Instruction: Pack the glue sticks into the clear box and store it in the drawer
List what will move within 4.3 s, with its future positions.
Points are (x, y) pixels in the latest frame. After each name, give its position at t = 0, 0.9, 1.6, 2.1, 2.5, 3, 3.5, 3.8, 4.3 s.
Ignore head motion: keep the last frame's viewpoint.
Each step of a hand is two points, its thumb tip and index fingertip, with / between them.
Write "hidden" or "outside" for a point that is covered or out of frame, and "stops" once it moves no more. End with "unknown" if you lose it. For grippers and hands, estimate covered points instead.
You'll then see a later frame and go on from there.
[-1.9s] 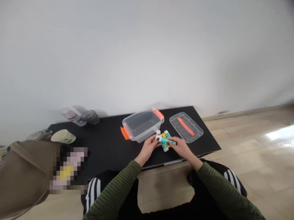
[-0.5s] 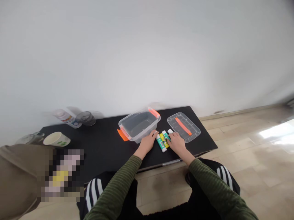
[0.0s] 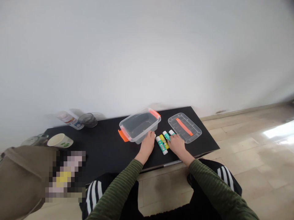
clear plastic box with orange latches: (140, 126) (140, 126) (140, 126) (139, 131) stops
green and white glue stick: (167, 136) (164, 141) (153, 143) (135, 139) (122, 139) (121, 143) (121, 147) hidden hidden
left hand: (153, 138)/(155, 135) (158, 136)/(158, 133) (140, 134)/(140, 126) (127, 140)/(127, 129) (127, 146)/(125, 134) (128, 146)/(127, 136) stops
right hand: (168, 140)/(170, 140) (167, 145)/(164, 139) (157, 148)/(156, 144) (145, 141)/(145, 135) (133, 139)/(134, 136) (135, 149)/(137, 146) (131, 139)/(130, 138) (156, 143)/(153, 139) (162, 146)/(159, 138)

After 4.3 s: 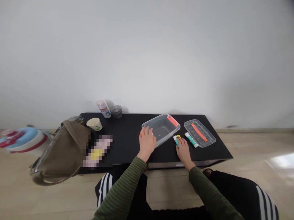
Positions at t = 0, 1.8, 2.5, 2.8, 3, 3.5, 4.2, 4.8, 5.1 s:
green and white glue stick: (176, 141) hidden (158, 136) stops
yellow glue stick: (179, 137) (179, 137) (177, 140) (177, 140) (178, 139) (162, 125) (161, 133) (171, 133) (171, 133)

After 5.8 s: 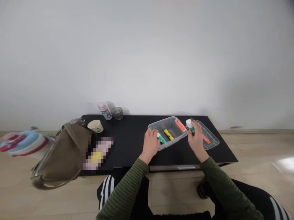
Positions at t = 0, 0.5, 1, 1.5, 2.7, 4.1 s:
clear plastic box with orange latches: (168, 133) (168, 133) (168, 133) (169, 133) (176, 131) (177, 131)
clear lid with orange handle: (203, 135) (203, 135) (203, 135) (203, 135) (203, 133) (181, 131)
green and white glue stick: (191, 127) (176, 128) (175, 129) (174, 135) (182, 134) (182, 134)
left hand: (157, 139)/(159, 131) (158, 138)/(161, 130) (158, 138)/(162, 130) (159, 138)/(162, 130) (161, 135)/(166, 127) (160, 127)/(162, 122)
right hand: (190, 131)/(190, 121) (180, 131)/(171, 128) (177, 129)/(172, 123) (173, 131)/(171, 130) (196, 143)/(194, 138) (193, 123)/(192, 121)

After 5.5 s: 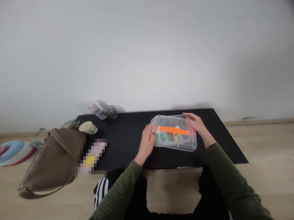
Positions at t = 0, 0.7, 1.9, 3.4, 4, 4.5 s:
right hand: (184, 119)/(183, 115) (186, 121)/(186, 115) (188, 130)/(187, 128) (191, 132)/(191, 123) (191, 132)/(191, 123) (200, 152)/(197, 152)

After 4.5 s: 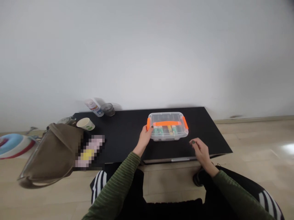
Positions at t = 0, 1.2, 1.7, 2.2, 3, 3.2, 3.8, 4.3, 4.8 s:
clear plastic box with orange latches: (168, 128) (162, 149) (166, 164) (170, 178) (165, 170) (164, 168) (162, 163) stops
clear lid with orange handle: (167, 124) (163, 145) (168, 161) (172, 174) (166, 168) (165, 166) (162, 160) stops
white drawer with metal handle: (180, 159) (184, 176) (199, 207) (199, 207) (199, 207) (199, 209) (194, 195) (184, 165) (185, 166)
left hand: (152, 127)/(150, 125) (149, 159)/(147, 159) unknown
right hand: (191, 143)/(189, 144) (179, 178)/(183, 177) (191, 201)/(185, 200) (187, 191)/(186, 195) (186, 192)/(187, 197) (182, 205)/(182, 196) (182, 189)/(181, 172) (181, 167)/(177, 163) (170, 190)/(168, 184)

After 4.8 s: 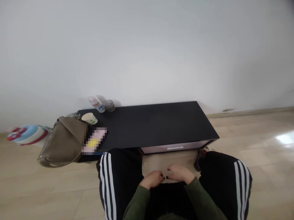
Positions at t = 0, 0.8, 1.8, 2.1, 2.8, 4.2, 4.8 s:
clear plastic box with orange latches: (158, 151) (158, 151) (158, 151) (158, 151) (163, 158) (188, 160) (163, 124)
clear lid with orange handle: (158, 149) (158, 149) (158, 149) (158, 149) (163, 154) (188, 158) (163, 120)
left hand: (163, 178)/(164, 178) (149, 155)/(153, 143) (117, 163)/(110, 156) (116, 163)/(108, 156) (113, 166)/(106, 159) unknown
right hand: (164, 170)/(163, 166) (179, 148)/(177, 140) (173, 153)/(176, 154) unknown

